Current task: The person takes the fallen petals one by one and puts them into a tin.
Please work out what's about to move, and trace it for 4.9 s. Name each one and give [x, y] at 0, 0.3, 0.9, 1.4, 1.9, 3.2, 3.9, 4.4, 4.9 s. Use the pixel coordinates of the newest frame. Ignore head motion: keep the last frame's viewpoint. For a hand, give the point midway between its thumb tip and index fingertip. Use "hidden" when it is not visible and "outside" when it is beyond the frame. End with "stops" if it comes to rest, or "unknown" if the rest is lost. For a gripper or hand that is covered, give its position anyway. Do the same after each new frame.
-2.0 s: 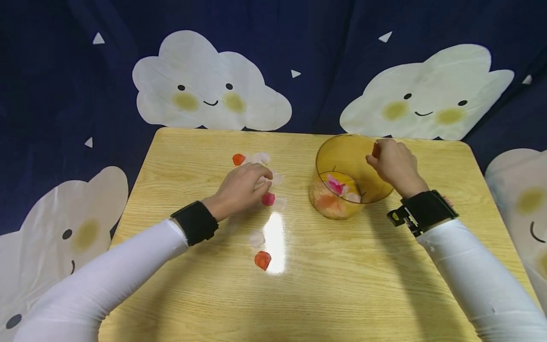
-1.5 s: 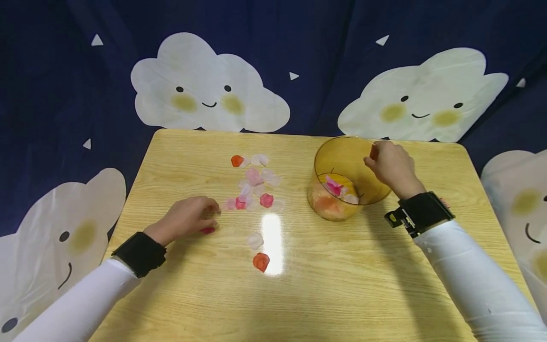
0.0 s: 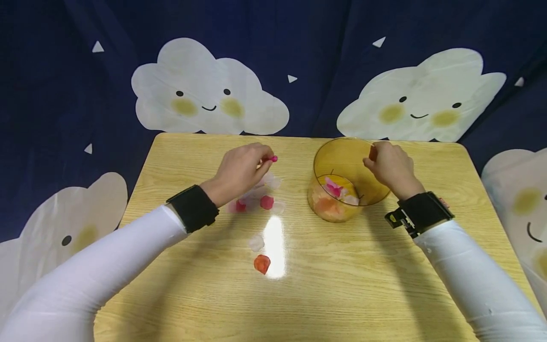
magenta petal: [274, 159] [319, 154] [340, 177] [341, 185] stops
left hand: [275, 162] [318, 157] [338, 172] [315, 181] [277, 254] [305, 210] [336, 175] [298, 179] [259, 237]

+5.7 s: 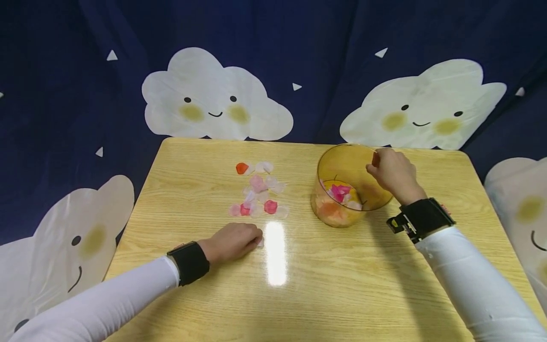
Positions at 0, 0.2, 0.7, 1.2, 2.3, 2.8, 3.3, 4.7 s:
white petal: [261, 242] [269, 227] [321, 170] [344, 176] [328, 185] hidden hidden hidden
red petal: [242, 168] [242, 168] [242, 168] [242, 168] hidden [244, 172] [259, 149] hidden
left hand: [259, 242] [268, 228] [319, 174] [337, 176] [253, 165] [244, 172] [259, 151] [308, 139]

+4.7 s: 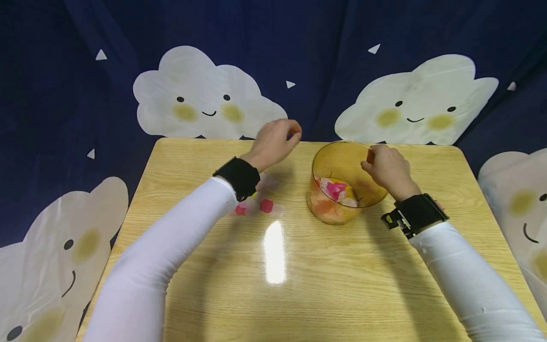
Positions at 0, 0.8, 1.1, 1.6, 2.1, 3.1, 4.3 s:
left hand: [302, 137] [244, 173] [243, 173] [269, 144] [336, 160] [302, 165] [234, 194]

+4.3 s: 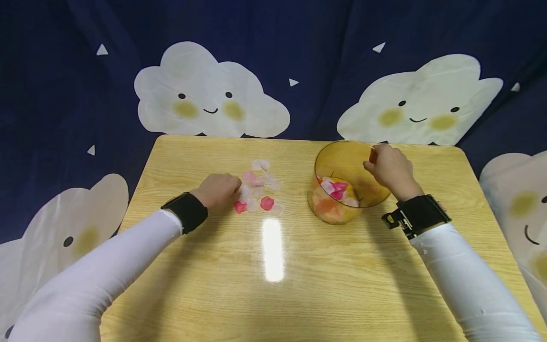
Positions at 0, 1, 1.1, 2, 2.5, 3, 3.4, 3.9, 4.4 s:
pale pink petal: [245, 191] [245, 191] [245, 191] [245, 191] [245, 191] [247, 189] [261, 159] hidden hidden
left hand: [235, 192] [339, 166] [338, 172] [277, 168] [250, 188] [249, 185] [271, 161] [336, 157] [349, 179]

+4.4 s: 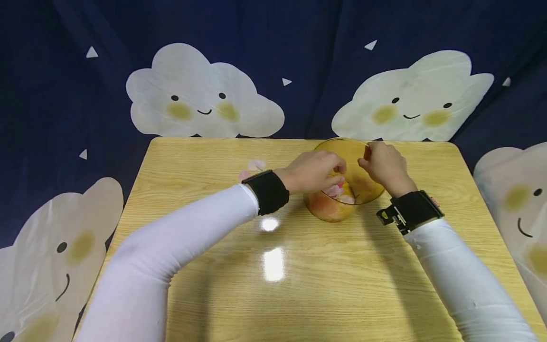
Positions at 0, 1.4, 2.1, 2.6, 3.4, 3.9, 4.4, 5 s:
white petal: [253, 164] [253, 164] [253, 164] [253, 164] [253, 164] [253, 164] [256, 166] [284, 159]
left hand: [344, 178] [244, 180] [268, 150] [328, 162] [300, 150] [256, 163] [252, 171] [250, 158]

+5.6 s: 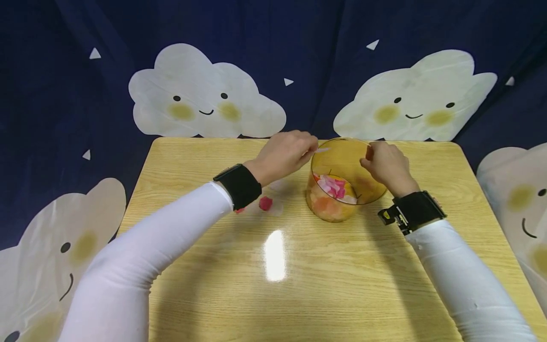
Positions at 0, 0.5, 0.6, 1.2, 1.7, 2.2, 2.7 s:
white petal: [321, 150] [339, 184] [334, 185] stops
left hand: [314, 153] [334, 177] [334, 174] [280, 151] [269, 171] [263, 174] [269, 168]

